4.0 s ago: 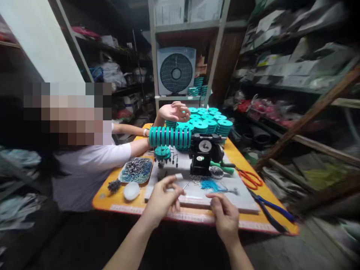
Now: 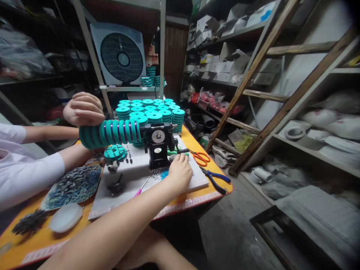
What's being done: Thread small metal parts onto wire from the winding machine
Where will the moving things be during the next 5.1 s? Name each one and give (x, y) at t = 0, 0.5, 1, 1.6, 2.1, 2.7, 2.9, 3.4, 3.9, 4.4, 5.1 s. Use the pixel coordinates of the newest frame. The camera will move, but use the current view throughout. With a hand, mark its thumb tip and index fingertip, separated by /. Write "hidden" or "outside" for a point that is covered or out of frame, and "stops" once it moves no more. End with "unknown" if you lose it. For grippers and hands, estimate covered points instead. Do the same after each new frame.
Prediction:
bundle of thin blue-gray pins: hidden hidden outside outside (94, 264) (105, 262) (105, 268) outside outside outside outside
single thin wire pin: hidden hidden hidden hidden (99, 260) hidden hidden hidden outside outside outside
left hand: (188, 174)/(187, 169) outside outside outside outside (107, 264)/outside (107, 268)/outside (106, 268)/outside outside outside outside

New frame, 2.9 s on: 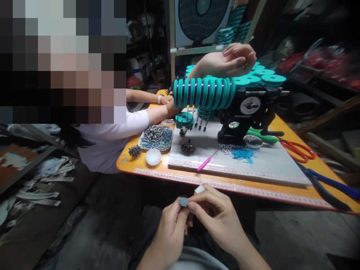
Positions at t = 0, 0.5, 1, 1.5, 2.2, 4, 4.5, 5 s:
bundle of thin blue-gray pins: (183, 202) (183, 203) (167, 198) (166, 198) (165, 208) hidden hidden hidden
left hand: (189, 203)/(191, 218) (188, 203)/(189, 214) (173, 198)/(174, 209) (172, 198)/(174, 209) (168, 207)/(171, 215) unknown
right hand: (190, 201)/(187, 205) (190, 200)/(186, 202) (196, 201)/(191, 202) (196, 205)/(192, 207) (194, 207)/(190, 208) unknown

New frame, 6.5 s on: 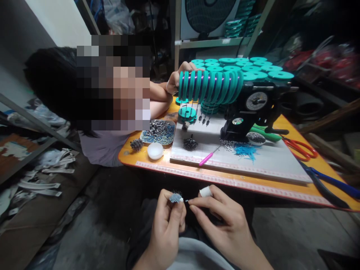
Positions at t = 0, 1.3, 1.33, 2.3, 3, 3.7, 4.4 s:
bundle of thin blue-gray pins: (175, 198) (110, 179) (109, 177) hidden (162, 137) (145, 141) (159, 169)
left hand: (180, 199)/(177, 211) (134, 178)/(133, 190) (133, 174)/(131, 185) unknown
right hand: (196, 206)/(190, 206) (201, 204)/(203, 216) (202, 204)/(204, 215) (163, 165)/(165, 171) (184, 182)/(185, 191) (163, 163)/(163, 167) (171, 172)/(167, 176)

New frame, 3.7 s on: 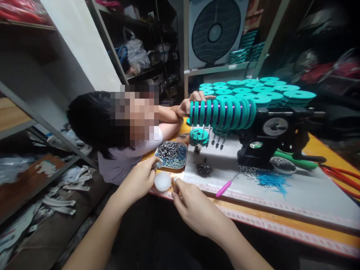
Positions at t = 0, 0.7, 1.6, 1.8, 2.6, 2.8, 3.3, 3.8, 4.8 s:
bundle of thin blue-gray pins: (157, 165) (171, 197) (180, 189) (180, 188) (170, 198) (169, 195) (168, 200) (181, 225) (187, 235)
left hand: (152, 169)/(163, 163) (165, 201)/(171, 186) (172, 194)/(175, 179) (172, 193)/(178, 181) (167, 197)/(173, 189) (168, 194)/(172, 191) (172, 198)/(173, 200) (203, 228)/(197, 243) (214, 244)/(205, 250)
right hand: (176, 192)/(176, 197) (184, 204)/(180, 208) (204, 229)/(203, 240) (204, 227)/(204, 239) (202, 233)/(192, 227) (201, 235)/(192, 228) (201, 235)/(196, 238) (214, 243)/(211, 254) (215, 265)/outside

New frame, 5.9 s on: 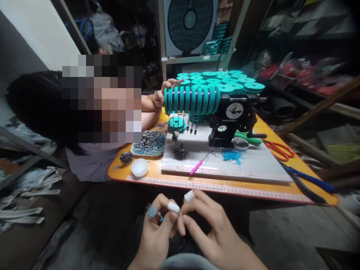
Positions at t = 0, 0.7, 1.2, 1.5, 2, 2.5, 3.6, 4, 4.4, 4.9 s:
bundle of thin blue-gray pins: (154, 214) (147, 201) (148, 202) (150, 202) (155, 201) (147, 212) (154, 211) (158, 202) (158, 216) (177, 238)
left hand: (174, 207)/(173, 217) (169, 198)/(174, 205) (175, 199)/(175, 201) (172, 202)/(169, 210) (160, 194)/(165, 200) (170, 200)/(178, 209) (183, 208)/(184, 199) (176, 202)/(176, 216) (175, 220)/(174, 237) (185, 217)/(187, 204)
right hand: (186, 215)/(182, 224) (180, 219)/(176, 223) (185, 210)/(181, 214) (186, 212)/(181, 215) (186, 212)/(182, 217) (183, 214)/(179, 216) (188, 204)/(186, 210) (188, 211)/(183, 214) (192, 225)/(187, 230) (195, 203)/(193, 211)

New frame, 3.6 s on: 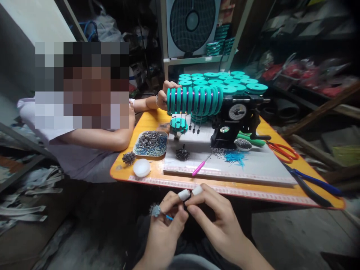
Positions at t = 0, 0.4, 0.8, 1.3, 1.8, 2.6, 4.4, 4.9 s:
bundle of thin blue-gray pins: (156, 211) (160, 202) (160, 216) (179, 239) (170, 220) (176, 235) hidden hidden
left hand: (186, 209)/(187, 200) (178, 203)/(178, 217) (178, 221)/(176, 238) (187, 218)/(189, 205) (186, 215)/(191, 228) (188, 218)/(197, 217) unknown
right hand: (191, 205)/(188, 211) (191, 212)/(185, 215) (195, 227)/(189, 231) (197, 204)/(195, 212) (200, 207)/(197, 217) (200, 207)/(199, 217) (200, 167)/(194, 168) (205, 168)/(184, 156)

